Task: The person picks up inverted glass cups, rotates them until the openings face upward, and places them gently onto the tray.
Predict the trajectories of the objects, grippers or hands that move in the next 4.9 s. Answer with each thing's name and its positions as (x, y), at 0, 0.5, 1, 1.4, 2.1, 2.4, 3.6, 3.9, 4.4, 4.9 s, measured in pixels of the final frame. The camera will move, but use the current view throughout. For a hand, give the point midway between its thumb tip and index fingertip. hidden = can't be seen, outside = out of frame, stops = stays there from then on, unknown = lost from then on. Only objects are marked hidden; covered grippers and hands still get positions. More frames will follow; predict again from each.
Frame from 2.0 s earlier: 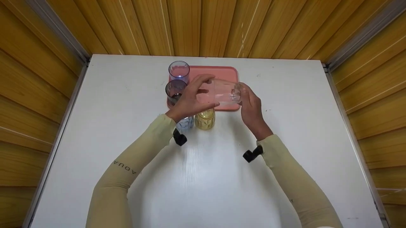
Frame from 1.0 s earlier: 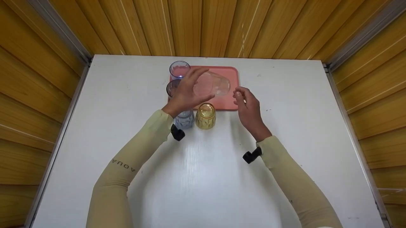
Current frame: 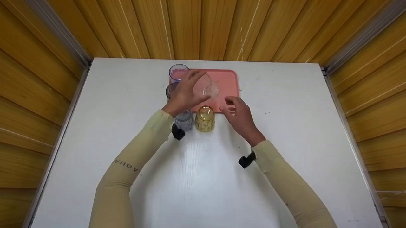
right hand: (225, 105) (220, 109) (216, 112) (213, 114) (210, 115) stops

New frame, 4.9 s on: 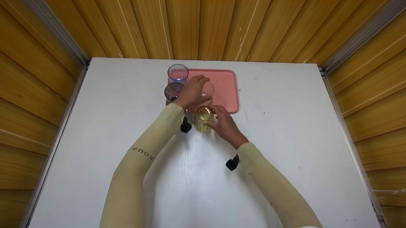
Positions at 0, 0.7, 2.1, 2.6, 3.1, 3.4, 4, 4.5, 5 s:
light blue glass cup: (188, 118) (188, 118) (188, 118) (188, 118) (188, 118) (188, 118) (182, 123) stops
left hand: (214, 90) (209, 92) (201, 106) (196, 113) (193, 117) (193, 118) (192, 119) (191, 118) (188, 116)

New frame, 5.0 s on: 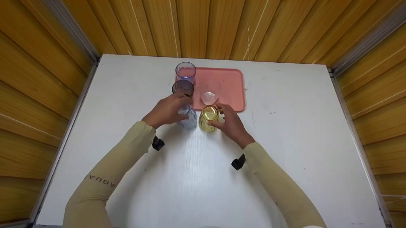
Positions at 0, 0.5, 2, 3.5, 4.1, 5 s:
light blue glass cup: (187, 117) (184, 118) (187, 106) (201, 104) (205, 104) (209, 106)
left hand: (195, 114) (191, 113) (191, 102) (200, 94) (204, 96) (215, 110)
right hand: (215, 116) (214, 115) (211, 115) (214, 109) (219, 108) (221, 106)

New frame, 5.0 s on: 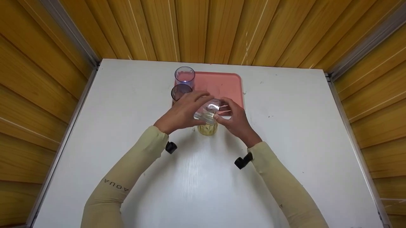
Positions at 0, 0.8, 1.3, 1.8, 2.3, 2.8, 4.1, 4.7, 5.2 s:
light blue glass cup: (207, 110) (208, 108) (209, 109) (214, 109) (225, 106) (232, 103) (238, 104) stops
left hand: (213, 113) (216, 110) (216, 112) (216, 112) (216, 111) (216, 112) (218, 121) stops
right hand: (219, 110) (221, 106) (220, 109) (222, 110) (234, 106) (239, 104) (243, 104) stops

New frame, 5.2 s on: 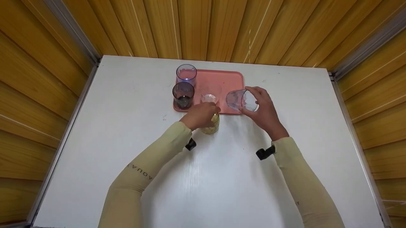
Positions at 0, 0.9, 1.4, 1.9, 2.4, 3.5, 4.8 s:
light blue glass cup: (241, 100) (239, 94) (237, 91) (236, 89) (235, 88) (232, 87) (231, 81)
right hand: (245, 100) (243, 94) (242, 91) (241, 88) (239, 86) (233, 84) (235, 75)

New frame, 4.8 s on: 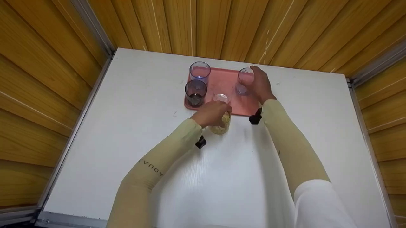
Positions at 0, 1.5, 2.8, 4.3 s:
yellow glass cup: (221, 122) (223, 121) (227, 118) (227, 113)
left hand: (231, 123) (232, 118) (232, 114) (232, 112)
right hand: (249, 76) (250, 89) (237, 118) (237, 116)

